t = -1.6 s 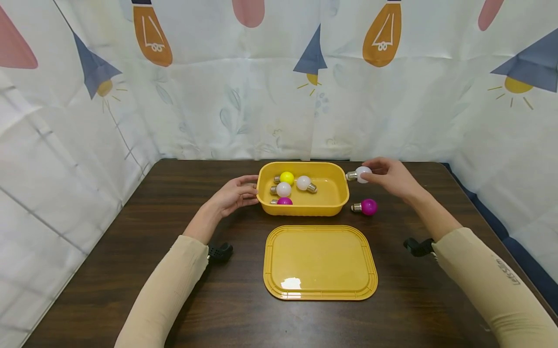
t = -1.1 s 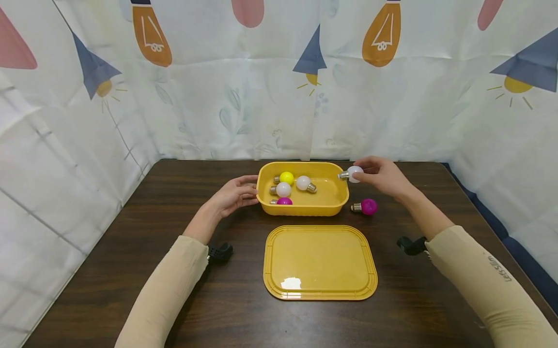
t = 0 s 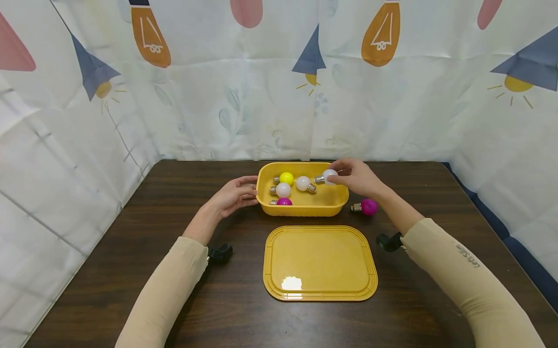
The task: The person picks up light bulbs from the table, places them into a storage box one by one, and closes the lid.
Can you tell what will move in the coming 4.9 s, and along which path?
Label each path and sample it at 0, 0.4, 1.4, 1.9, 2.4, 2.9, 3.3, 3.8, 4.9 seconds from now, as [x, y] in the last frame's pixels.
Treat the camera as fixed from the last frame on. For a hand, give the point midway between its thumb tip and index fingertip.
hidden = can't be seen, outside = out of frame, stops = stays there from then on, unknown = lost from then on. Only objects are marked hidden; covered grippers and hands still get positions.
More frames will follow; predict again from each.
white light bulb: [328, 177] [322, 180] [312, 187] [308, 189] [305, 192] stops
right hand: [321, 174] [315, 177] [303, 184] [299, 188] [296, 191] [296, 191] [297, 187] [302, 185] [331, 181]

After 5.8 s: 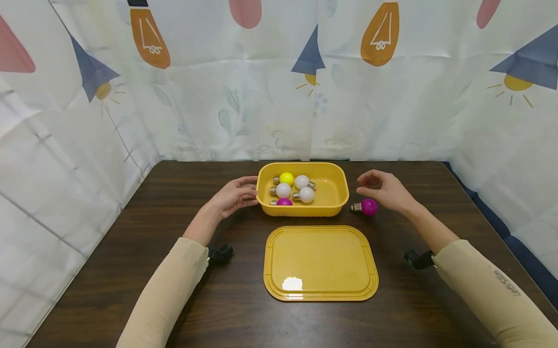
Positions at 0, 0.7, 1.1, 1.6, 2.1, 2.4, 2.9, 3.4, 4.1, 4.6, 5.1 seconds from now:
magenta light bulb: [367, 207] [367, 205] [366, 206] [366, 206] [366, 206] [366, 204] [368, 199] [371, 192] [368, 184] [362, 180] [351, 179]
right hand: [352, 187] [359, 198] [360, 203] [360, 204] [360, 204] [360, 202] [362, 197] [367, 190] [362, 181] [353, 177] [342, 176]

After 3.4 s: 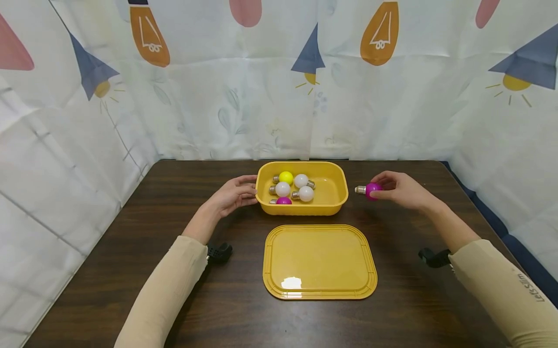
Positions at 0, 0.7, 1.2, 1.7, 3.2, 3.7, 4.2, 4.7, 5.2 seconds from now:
magenta light bulb: [371, 190] [367, 182] [359, 179] [349, 177] [320, 187] [317, 191] [315, 194] [312, 195] [310, 198]
right hand: [366, 189] [361, 181] [352, 176] [341, 175] [312, 186] [309, 189] [307, 192] [304, 194] [302, 197]

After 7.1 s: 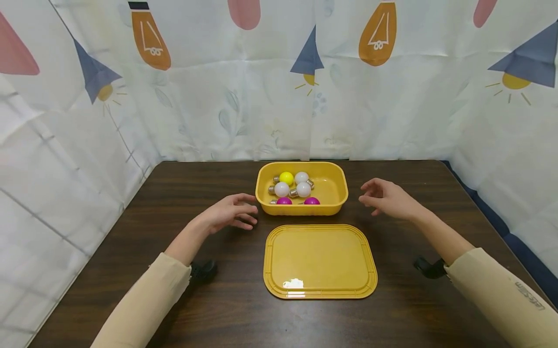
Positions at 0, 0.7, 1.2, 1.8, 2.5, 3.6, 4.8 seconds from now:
yellow plastic lid: [320, 261] [320, 261] [320, 261] [323, 259] [323, 253] [327, 246] [319, 205]
left hand: [247, 205] [251, 226] [253, 237] [257, 239] [262, 240] [261, 236] [255, 199]
right hand: [354, 196] [361, 228] [364, 241] [362, 241] [364, 240] [370, 230] [362, 192]

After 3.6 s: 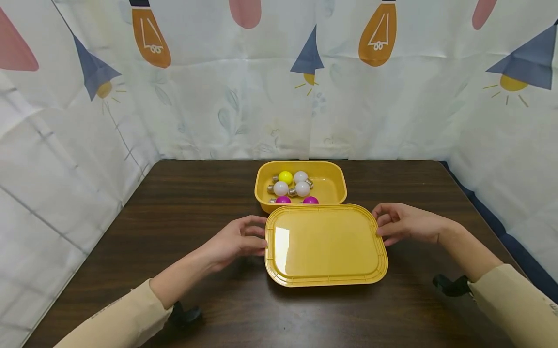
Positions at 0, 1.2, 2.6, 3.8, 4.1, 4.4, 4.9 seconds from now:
yellow plastic lid: [325, 245] [318, 204] [312, 185] [311, 171] [311, 170] [312, 170] [314, 173]
left hand: [260, 234] [254, 197] [254, 180] [249, 170] [248, 170] [248, 172] [249, 175]
right hand: [369, 229] [360, 192] [354, 176] [357, 175] [358, 178] stops

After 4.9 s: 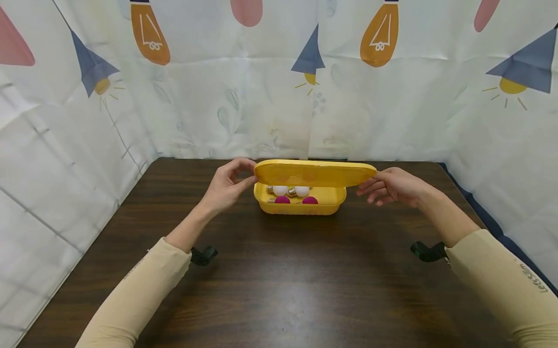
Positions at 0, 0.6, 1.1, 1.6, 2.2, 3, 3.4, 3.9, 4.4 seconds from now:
yellow plastic lid: [315, 173] [313, 187] [311, 190] [308, 187] [307, 184] [304, 180] stops
left hand: [249, 175] [249, 184] [251, 187] [250, 182] [250, 178] [249, 178] [249, 176] [249, 178] [248, 181]
right hand: [355, 181] [353, 186] [351, 186] [348, 183] [346, 180] [340, 175] [337, 175] [335, 177] [334, 179]

